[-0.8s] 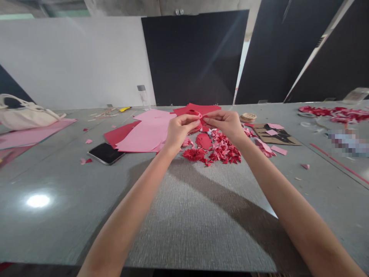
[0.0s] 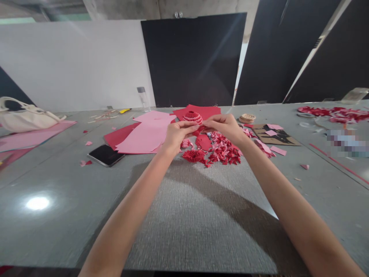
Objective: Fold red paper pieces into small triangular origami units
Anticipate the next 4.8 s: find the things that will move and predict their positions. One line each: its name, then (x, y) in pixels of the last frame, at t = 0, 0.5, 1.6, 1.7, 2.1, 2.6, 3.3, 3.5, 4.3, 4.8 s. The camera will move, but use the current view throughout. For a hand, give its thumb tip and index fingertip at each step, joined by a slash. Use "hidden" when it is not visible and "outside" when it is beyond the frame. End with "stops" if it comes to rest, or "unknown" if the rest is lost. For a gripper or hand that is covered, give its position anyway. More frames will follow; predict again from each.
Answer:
left hand: (200, 127)/(198, 124) (201, 128)/(199, 124) (201, 128)/(200, 125) (201, 128)/(200, 125) (200, 127)/(199, 125) (201, 126)/(198, 124) (200, 125)/(200, 124) (203, 127)/(200, 125) (205, 133)/(200, 128) (204, 131)/(202, 129)
right hand: (203, 124)/(201, 127) (202, 127)/(206, 120) (200, 127)/(202, 127) (200, 126)/(202, 127) (200, 124)/(203, 124) (203, 122)/(211, 118) (204, 126)/(205, 124) stops

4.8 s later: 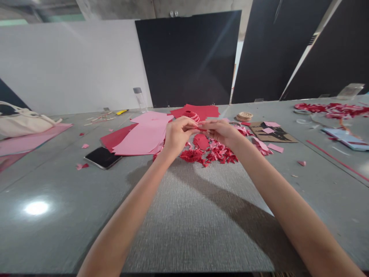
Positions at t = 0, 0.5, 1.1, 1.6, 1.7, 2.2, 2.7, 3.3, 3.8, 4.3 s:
small red paper piece: (199, 126) (199, 126) (195, 123) (196, 126) (195, 126) (196, 127) (194, 127) (196, 126) (194, 127) (190, 127)
left hand: (200, 131)/(198, 129) (198, 128)/(199, 131) (194, 124)/(191, 122) (195, 125)/(194, 123) (194, 125)/(194, 123) (194, 126)/(195, 125) (193, 125)/(191, 123) (194, 126)/(191, 123) (195, 132)/(196, 126) (190, 127)/(189, 126)
right hand: (200, 127)/(201, 125) (199, 128)/(200, 125) (197, 127)/(196, 121) (197, 132)/(200, 125) (196, 135)/(199, 127) (196, 134)/(197, 131) (196, 129)/(197, 129) (195, 125)/(198, 127) (198, 129)/(194, 129) (196, 129)/(189, 131)

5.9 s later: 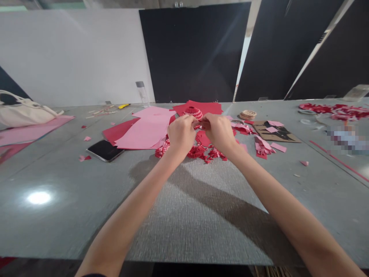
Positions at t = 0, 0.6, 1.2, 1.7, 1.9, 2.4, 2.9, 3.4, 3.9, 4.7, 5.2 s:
small red paper piece: (199, 122) (198, 119) (203, 119) (204, 120) (209, 123) hidden hidden hidden hidden hidden hidden
small red paper piece: hidden hidden hidden hidden hidden hidden hidden (203, 139) (202, 130) (203, 121) (208, 119)
left hand: (192, 123)/(197, 126) (192, 123)/(199, 124) (203, 124)/(208, 128) (204, 121)/(207, 128) (203, 122)/(206, 130) (200, 125)/(203, 132) (201, 125)/(204, 132) (201, 126)/(203, 132) (199, 126)/(201, 127) (208, 125)/(207, 117) (211, 125)/(208, 118)
right hand: (209, 126)/(201, 124) (200, 118)/(196, 122) (207, 116)/(207, 121) (206, 118)/(205, 123) (209, 121)/(209, 125) (224, 144)/(215, 143) (206, 145)/(204, 147) (209, 142)/(197, 141) (205, 133)/(202, 135) (206, 123)/(211, 123) (208, 113)/(209, 117)

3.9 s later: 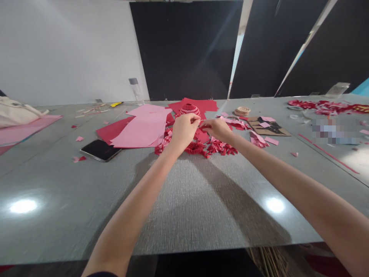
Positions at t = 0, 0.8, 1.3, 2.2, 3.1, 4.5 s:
small red paper piece: (201, 126) (205, 116) (209, 114) (204, 114) (203, 117) (203, 119)
left hand: (200, 122)/(202, 123) (210, 120)/(208, 112) (213, 119)/(209, 113) (202, 113)/(202, 112) (201, 113)/(198, 106) (202, 123)/(201, 117)
right hand: (205, 129)/(201, 130) (208, 118)/(213, 117) (210, 108)/(210, 112) (205, 114)/(204, 113) (202, 116)/(205, 118) (203, 118)/(202, 119)

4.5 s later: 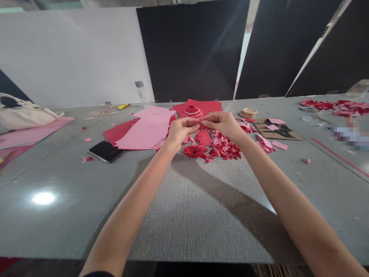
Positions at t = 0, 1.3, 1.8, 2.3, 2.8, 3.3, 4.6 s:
left hand: (201, 127)/(199, 122) (204, 126)/(205, 125) (199, 119)/(201, 122) (200, 119)/(202, 124) (200, 125)/(202, 119) stops
right hand: (201, 123)/(201, 123) (205, 121)/(206, 124) (196, 123)/(196, 118) (203, 118)/(201, 118) (204, 124)/(204, 122) (203, 125)/(202, 125) (202, 130)/(202, 124)

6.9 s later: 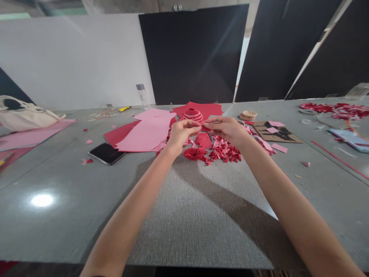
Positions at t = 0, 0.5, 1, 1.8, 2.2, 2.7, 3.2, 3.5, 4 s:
left hand: (203, 129)/(199, 126) (207, 133)/(201, 127) (203, 133)/(200, 129) (202, 126)/(202, 128) (201, 123)/(198, 121) (202, 121)/(200, 119) (202, 122)/(200, 120) (202, 125)/(201, 122) (199, 122)/(198, 119)

